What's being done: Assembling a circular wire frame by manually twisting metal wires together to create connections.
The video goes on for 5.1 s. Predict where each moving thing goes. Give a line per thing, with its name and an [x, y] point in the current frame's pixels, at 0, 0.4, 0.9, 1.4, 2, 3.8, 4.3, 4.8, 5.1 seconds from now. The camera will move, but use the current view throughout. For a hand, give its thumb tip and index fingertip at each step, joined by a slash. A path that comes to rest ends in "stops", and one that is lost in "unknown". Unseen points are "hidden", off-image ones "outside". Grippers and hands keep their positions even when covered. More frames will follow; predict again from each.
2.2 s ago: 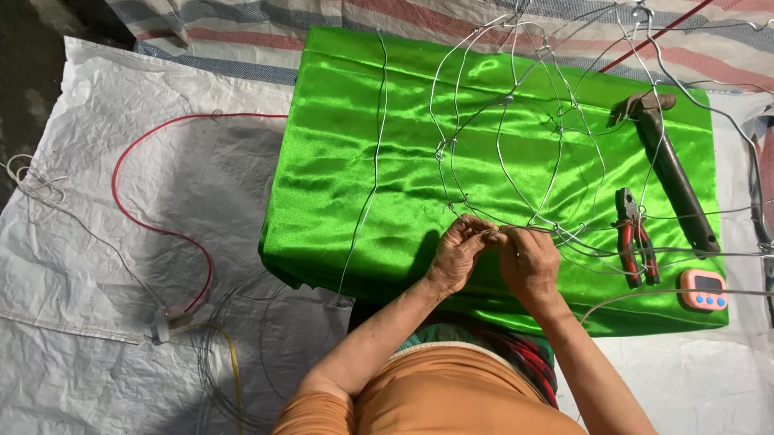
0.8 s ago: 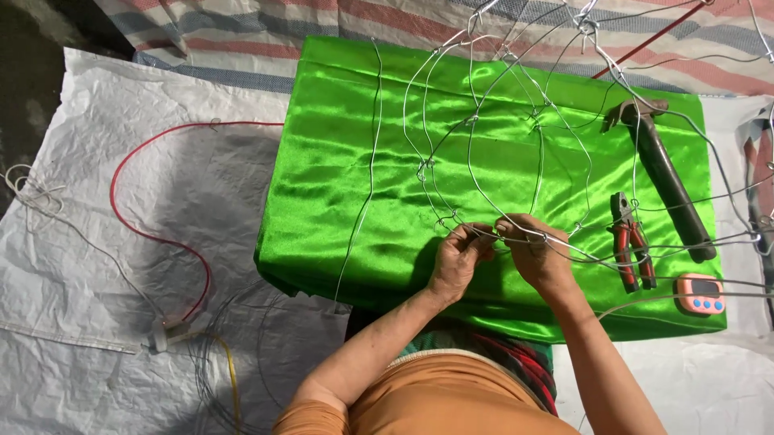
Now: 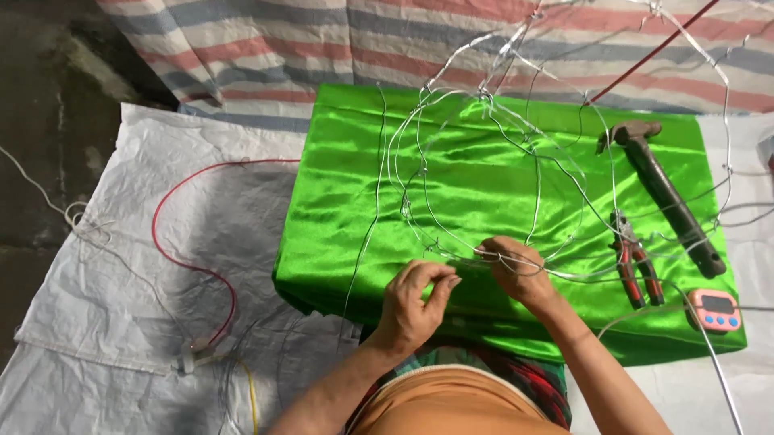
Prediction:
circular wire frame: [538, 151] [525, 147] [497, 133] [491, 141] [489, 136] [489, 154] [487, 157] [485, 155] [484, 151]
long metal wire strand: [714, 356] [688, 353] [647, 342] [574, 337] [502, 339] [482, 363] [494, 368] [548, 366] [548, 302]
left hand: [456, 280]/[453, 272] [519, 268]/[517, 252] [480, 240]/[485, 235] [513, 287]/[507, 264] [527, 239]/[537, 238] [529, 244]/[529, 238] [532, 248]/[532, 241] [527, 245]/[530, 238] [522, 244]/[525, 231]
right hand: [487, 254]/[479, 246] [496, 259]/[498, 253] [482, 244]/[490, 248] [489, 256]/[486, 254] [487, 245]/[491, 242] unknown

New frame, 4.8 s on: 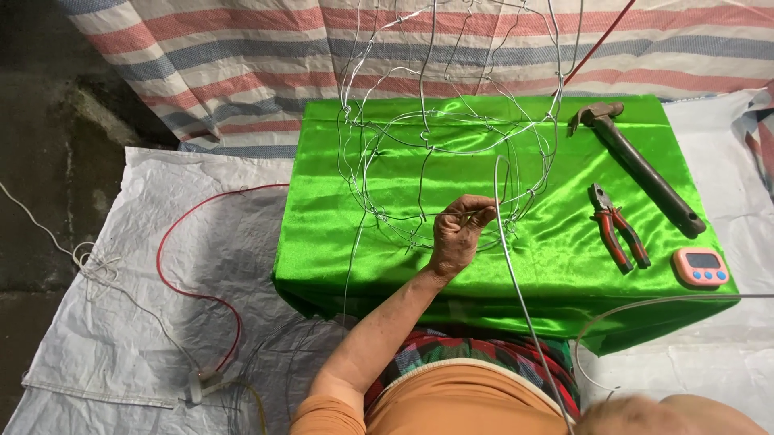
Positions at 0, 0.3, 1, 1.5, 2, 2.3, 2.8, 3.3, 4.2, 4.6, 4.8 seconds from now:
circular wire frame: [445, 133] [444, 130] [451, 126] [455, 116] [453, 117] [452, 116] [446, 117] [446, 122] [440, 130] [438, 133] [430, 140]
long metal wire strand: [527, 320] [513, 252] [636, 173] [619, 142] [623, 139] [622, 129] [585, 99] [563, 95] [643, 147] [600, 254] [574, 274]
left hand: [494, 211]/[496, 204] [490, 211]/[491, 199] [496, 225]/[500, 220] [503, 222]/[508, 213] [490, 218]/[495, 214] [489, 217]/[493, 214] [480, 204]/[482, 200] [473, 205]/[477, 200] [474, 205]/[476, 202] [478, 230]/[470, 210] [471, 251]/[465, 217]

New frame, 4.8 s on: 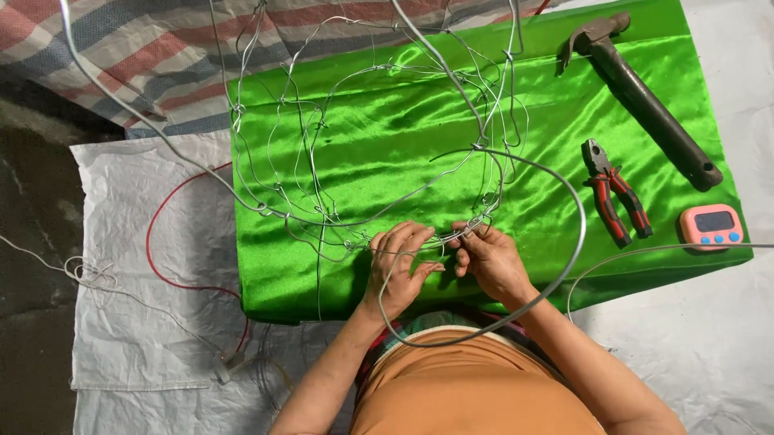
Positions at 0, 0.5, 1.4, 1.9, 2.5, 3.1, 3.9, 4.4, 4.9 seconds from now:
long metal wire strand: [562, 275] [417, 374] [415, 288] [483, 237] [390, 383] [390, 305] [660, 396] [712, 340] [705, 376]
left hand: [444, 264]/[432, 229] [440, 247]/[439, 238] [439, 237]/[444, 233] [438, 237]/[443, 233] [436, 249]/[438, 237] [439, 253]/[440, 236] [435, 248]/[439, 243] [426, 245]/[430, 246] [424, 247]/[427, 249]
right hand: [463, 230]/[454, 226] [461, 234]/[453, 228] [460, 229]/[453, 229] [460, 236]/[452, 226] [461, 232]/[454, 232] [457, 235]/[451, 236] [438, 254]/[441, 244] [435, 260]/[437, 252] [446, 264]/[441, 258]

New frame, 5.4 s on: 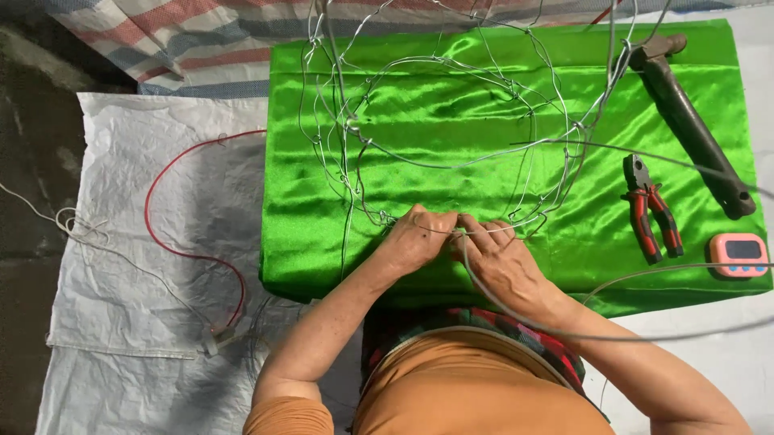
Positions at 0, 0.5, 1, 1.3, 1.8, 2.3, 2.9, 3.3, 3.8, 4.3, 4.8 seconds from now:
circular wire frame: [450, 109] [453, 107] [453, 108] [455, 110] [458, 112] [482, 112] [494, 112] [487, 114] [499, 111] [499, 116] [506, 112]
long metal wire strand: [756, 324] [704, 178] [680, 92] [684, 130] [685, 139] [695, 181] [700, 222] [704, 206] [704, 222] [713, 208] [700, 235]
left hand: [453, 234]/[454, 231] [446, 233]/[461, 215] [464, 239]/[473, 234] [463, 236]/[474, 237] [457, 231]/[464, 256] [459, 230]/[471, 239] [462, 231]/[472, 242] [460, 234]/[472, 248] [460, 229]/[466, 245] [472, 244]/[476, 250] [457, 227]/[461, 250]
right hand: [463, 253]/[456, 243] [457, 249]/[468, 249] [457, 242]/[467, 246] [460, 247]/[465, 247] [452, 262]/[455, 260] [469, 263]/[461, 236] [469, 250]/[470, 241] [471, 255]/[471, 246] [473, 250]/[467, 235] [496, 247]/[493, 251] [460, 257]/[468, 237]

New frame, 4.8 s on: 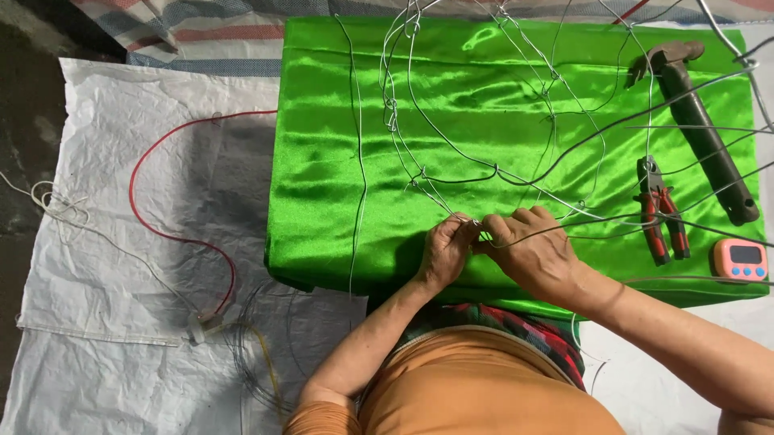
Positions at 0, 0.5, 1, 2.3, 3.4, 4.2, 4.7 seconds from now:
circular wire frame: [538, 103] [541, 102] [541, 107] [563, 114] [552, 104] [542, 104] [528, 106]
long metal wire strand: [732, 236] [724, 246] [728, 255] [747, 279] [702, 238] stops
left hand: [477, 218]/[479, 242] [471, 214]/[477, 234] [470, 217]/[478, 234] [486, 238]/[484, 234] [471, 231]/[466, 224] [472, 230]/[465, 222] [470, 224]/[458, 223]
right hand: [479, 249]/[490, 229] [480, 236]/[477, 218] [482, 239]/[482, 225] [485, 251]/[482, 234] [481, 232]/[470, 223] [480, 233]/[469, 225] [480, 228]/[468, 218]

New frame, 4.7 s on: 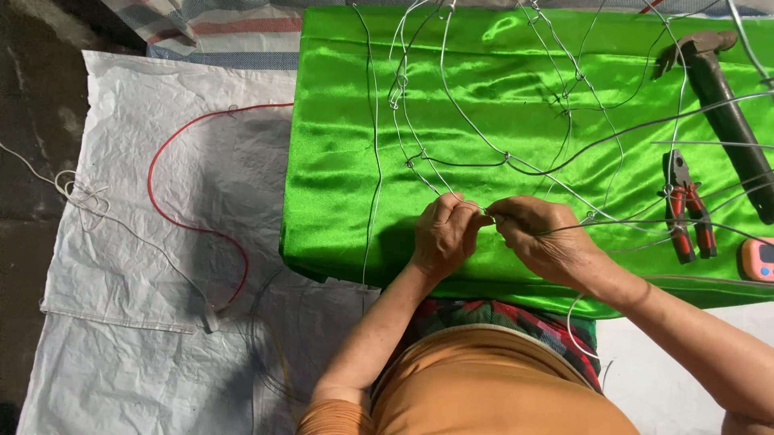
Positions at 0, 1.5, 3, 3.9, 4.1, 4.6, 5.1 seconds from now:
circular wire frame: [550, 97] [524, 106] [511, 101] [518, 117] [517, 123] [515, 129] [503, 129]
long metal wire strand: [732, 230] [731, 226] [773, 218] outside outside outside outside
left hand: [486, 218]/[473, 216] [471, 239]/[464, 200] [501, 229]/[511, 220] [520, 249]/[521, 246] [522, 250]/[521, 248] [510, 248]/[512, 246] [498, 246]/[505, 242]
right hand: [497, 222]/[484, 212] [480, 228]/[475, 232] [527, 232]/[511, 242] [507, 236]/[510, 255] [503, 242]/[514, 260] [496, 251]/[504, 257] [547, 266]/[546, 260]

